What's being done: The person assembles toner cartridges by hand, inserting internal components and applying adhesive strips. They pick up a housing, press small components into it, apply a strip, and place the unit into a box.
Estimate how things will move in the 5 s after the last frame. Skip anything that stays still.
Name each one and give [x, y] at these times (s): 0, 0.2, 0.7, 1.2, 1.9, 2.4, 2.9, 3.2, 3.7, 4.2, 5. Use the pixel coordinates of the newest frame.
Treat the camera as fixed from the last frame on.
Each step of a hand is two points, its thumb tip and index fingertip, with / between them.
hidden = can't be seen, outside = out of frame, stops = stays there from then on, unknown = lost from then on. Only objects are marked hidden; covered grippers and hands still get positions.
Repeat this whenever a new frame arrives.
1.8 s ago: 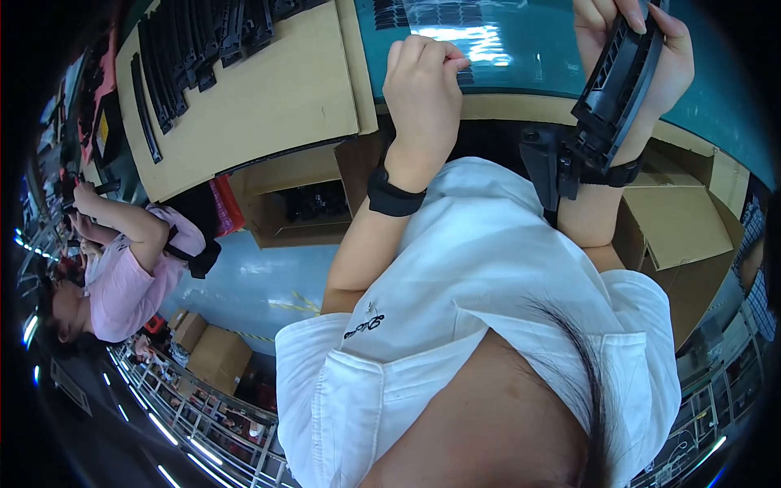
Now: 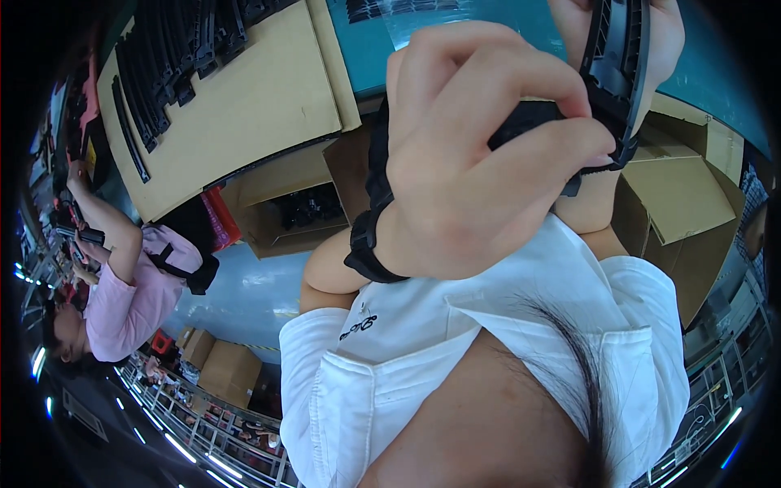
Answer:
long black plastic housing: [616, 55] [619, 56] [608, 46] [592, 25] outside outside [151, 49] hidden hidden hidden hidden
long black plastic housing: hidden hidden hidden hidden outside outside outside outside outside outside [73, 133]
left hand: [567, 164]/[588, 145] [558, 171]/[593, 145] [587, 122]/[573, 155] [576, 113]/[565, 139] [530, 110]/[532, 110] [188, 25]/[220, 10] [164, 60]/[149, 58] [417, 45]/[399, 28] [444, 49]/[438, 48] [436, 45]/[429, 45] [311, 73]/[275, 71]

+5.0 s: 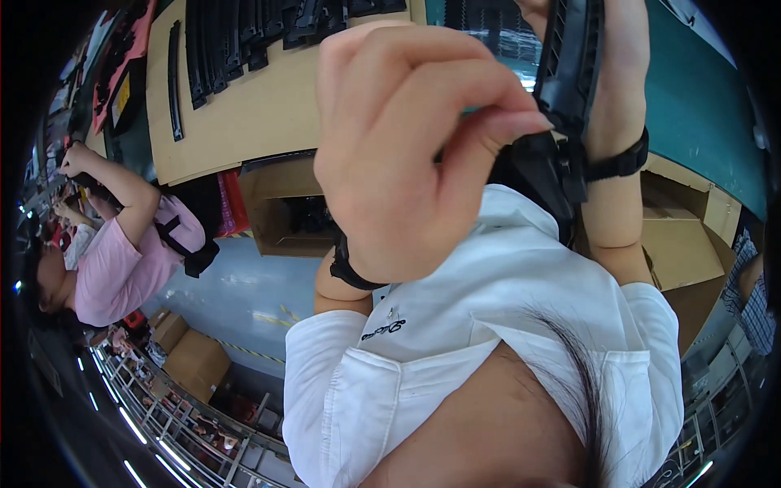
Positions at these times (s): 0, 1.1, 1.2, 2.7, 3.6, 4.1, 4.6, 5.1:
long black plastic housing: [572, 43] [665, 124] [670, 129] [652, 127] [626, 78] [542, 31] [228, 15] [211, 22]
left hand: [490, 92]/[482, 79] [559, 153]/[573, 127] [561, 154]/[577, 127] [578, 163]/[578, 127] [598, 134]/[583, 145] [470, 77]/[507, 112] [205, 17]/[225, 28] [200, 9]/[202, 26]
right hand: outside outside outside outside outside outside [745, 367]/[744, 329] [627, 278]/[616, 283]

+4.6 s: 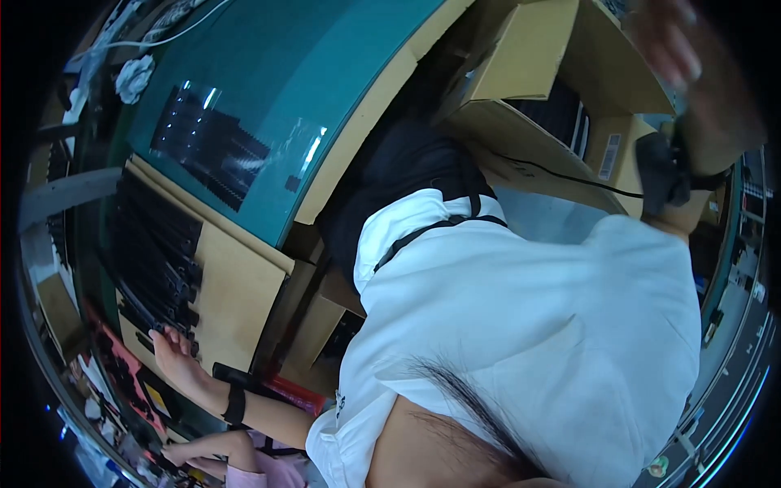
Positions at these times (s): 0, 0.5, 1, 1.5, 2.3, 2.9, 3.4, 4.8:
bunch of black plastic housings: hidden hidden hidden hidden hidden [579, 107] outside [302, 31]
left hand: [148, 333]/[164, 327] [143, 325]/[156, 330] [172, 351]/[181, 350] [213, 357]/[222, 352] [215, 343]/[223, 337] [210, 342]/[219, 335] [213, 337]/[219, 329] [293, 185]/[291, 196]
right hand: outside [562, 104]/[565, 118] [520, 94]/[537, 95] [528, 87]/[544, 93] [553, 98]/[562, 112] [580, 86]/[576, 88] outside [255, 29]/[282, 11]

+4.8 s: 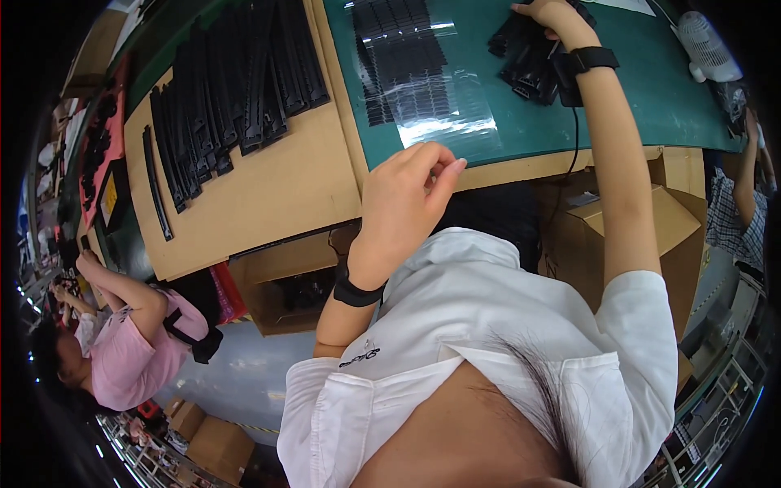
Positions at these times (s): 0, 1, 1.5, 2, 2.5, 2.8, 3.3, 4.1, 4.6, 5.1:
bunch of black plastic housings: [537, 51] [525, 54] [557, 72] [557, 72] [557, 72] [557, 72] [557, 72] hidden hidden hidden
long black plastic housing: hidden hidden [539, 107] [524, 121] [505, 106] [495, 105] [496, 117] [532, 127] stops
left hand: [460, 165]/[447, 169] [428, 165]/[419, 170] [436, 155]/[431, 151] [441, 158]/[436, 158] [436, 156]/[434, 157] [434, 156]/[433, 157] [431, 151]/[431, 151] [485, 201]/[470, 192] [486, 201]/[467, 193] [482, 207]/[459, 198]
right hand: [512, 10]/[541, 22] outside [524, 45]/[503, 43] [521, 47]/[504, 44] [505, 49]/[495, 53] [502, 57]/[500, 73] [509, 69]/[512, 86] [521, 40]/[511, 70] stops

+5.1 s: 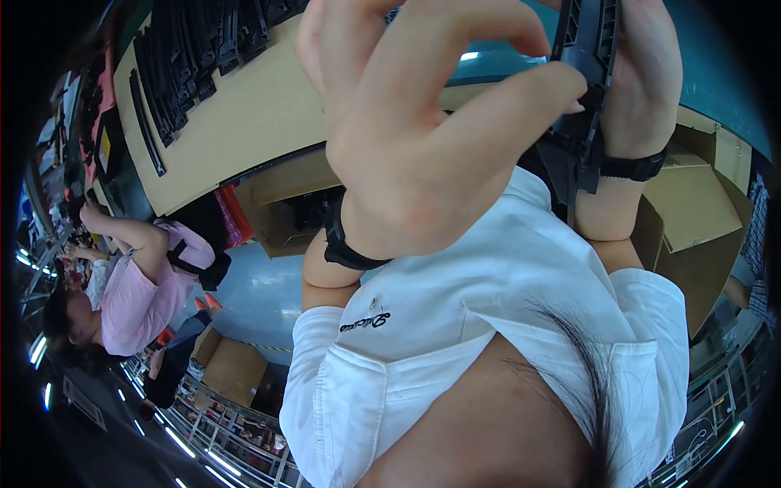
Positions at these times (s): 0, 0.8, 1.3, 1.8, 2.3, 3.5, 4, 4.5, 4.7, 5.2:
long black plastic housing: [586, 43] [550, 21] [578, 18] [582, 20] [572, 23] [577, 30] [582, 48] [581, 54] [583, 52] [593, 55]
left hand: [513, 129]/[481, 113] [558, 92]/[533, 114] [481, 88]/[465, 59] [451, 60]/[449, 47] [457, 71]/[457, 65] [495, 113]/[496, 101] [507, 129]/[519, 119] [504, 127]/[521, 115] [503, 121]/[523, 110] [482, 130]/[509, 116]

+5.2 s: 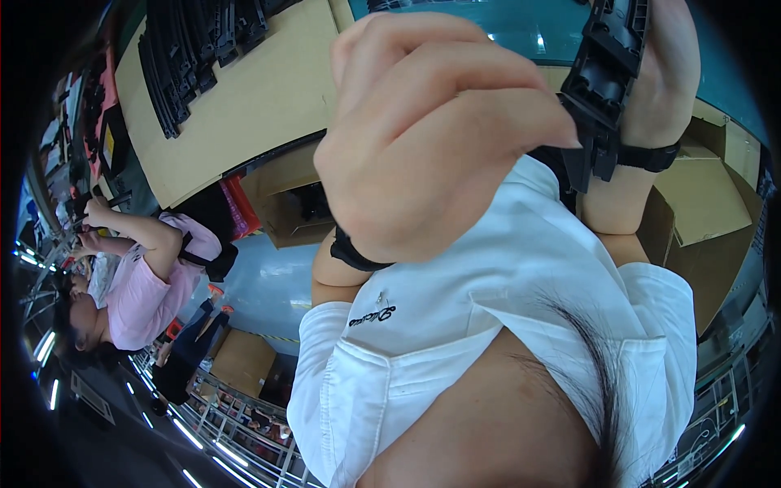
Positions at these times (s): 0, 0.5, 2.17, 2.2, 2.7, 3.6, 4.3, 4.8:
long black plastic housing: [613, 43] [609, 38] [604, 10] [600, 9] outside [221, 24] stops
long black plastic housing: hidden hidden hidden hidden hidden hidden outside [610, 19]
left hand: [498, 116]/[528, 101] [492, 131]/[526, 103] [565, 55]/[577, 81] [567, 58]/[577, 87] [494, 13]/[525, 48] [409, 28]/[391, 3] [476, 61]/[473, 62] [492, 77]/[484, 69]

